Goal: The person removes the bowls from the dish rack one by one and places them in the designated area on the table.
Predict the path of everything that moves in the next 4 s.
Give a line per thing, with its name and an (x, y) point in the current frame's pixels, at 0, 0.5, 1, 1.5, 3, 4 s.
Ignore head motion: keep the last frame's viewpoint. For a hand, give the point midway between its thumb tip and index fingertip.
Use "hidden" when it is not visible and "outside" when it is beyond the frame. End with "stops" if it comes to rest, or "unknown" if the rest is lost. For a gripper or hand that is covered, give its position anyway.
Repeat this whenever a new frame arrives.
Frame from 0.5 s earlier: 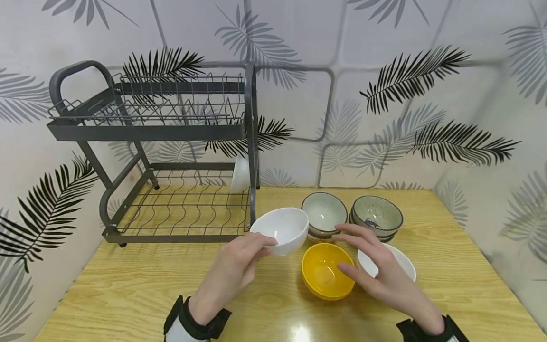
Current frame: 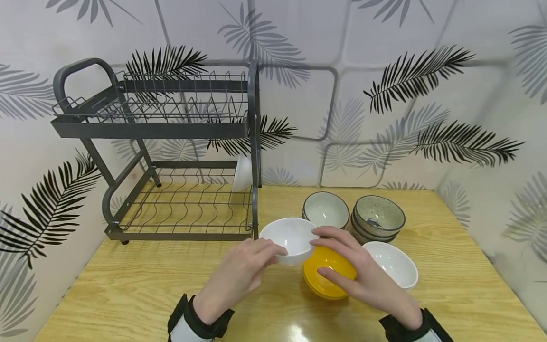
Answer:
white bowl: (289, 240) (295, 252) (304, 255) (331, 251) (397, 258) (398, 260)
left hand: (283, 252) (283, 260) (291, 264) (291, 256) stops
right hand: (312, 252) (308, 263) (315, 271) (341, 269) (401, 278) (400, 279)

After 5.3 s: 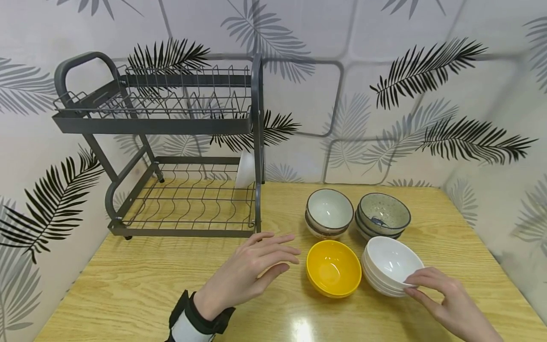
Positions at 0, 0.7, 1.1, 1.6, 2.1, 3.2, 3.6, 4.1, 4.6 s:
white bowl: (246, 169) (246, 169) (246, 169) (246, 169) (246, 169) (243, 171) (226, 160) (239, 175) (291, 213)
left hand: (293, 257) (288, 247) (274, 226) (252, 197) (243, 177) (240, 174) (224, 167) (235, 188) (281, 227)
right hand: (396, 281) (396, 274) (389, 267) (380, 267) (374, 269) (371, 266) (362, 258) (343, 245) (322, 232)

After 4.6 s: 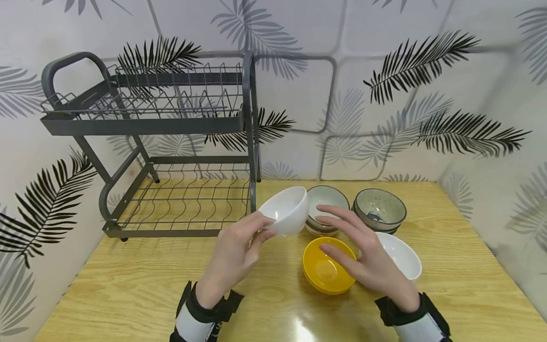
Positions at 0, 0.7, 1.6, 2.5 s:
white bowl: (285, 212) (304, 221) (379, 236) (393, 247)
left hand: (276, 225) (294, 238) (264, 210) (258, 218)
right hand: (317, 229) (314, 243) (384, 258) (395, 269)

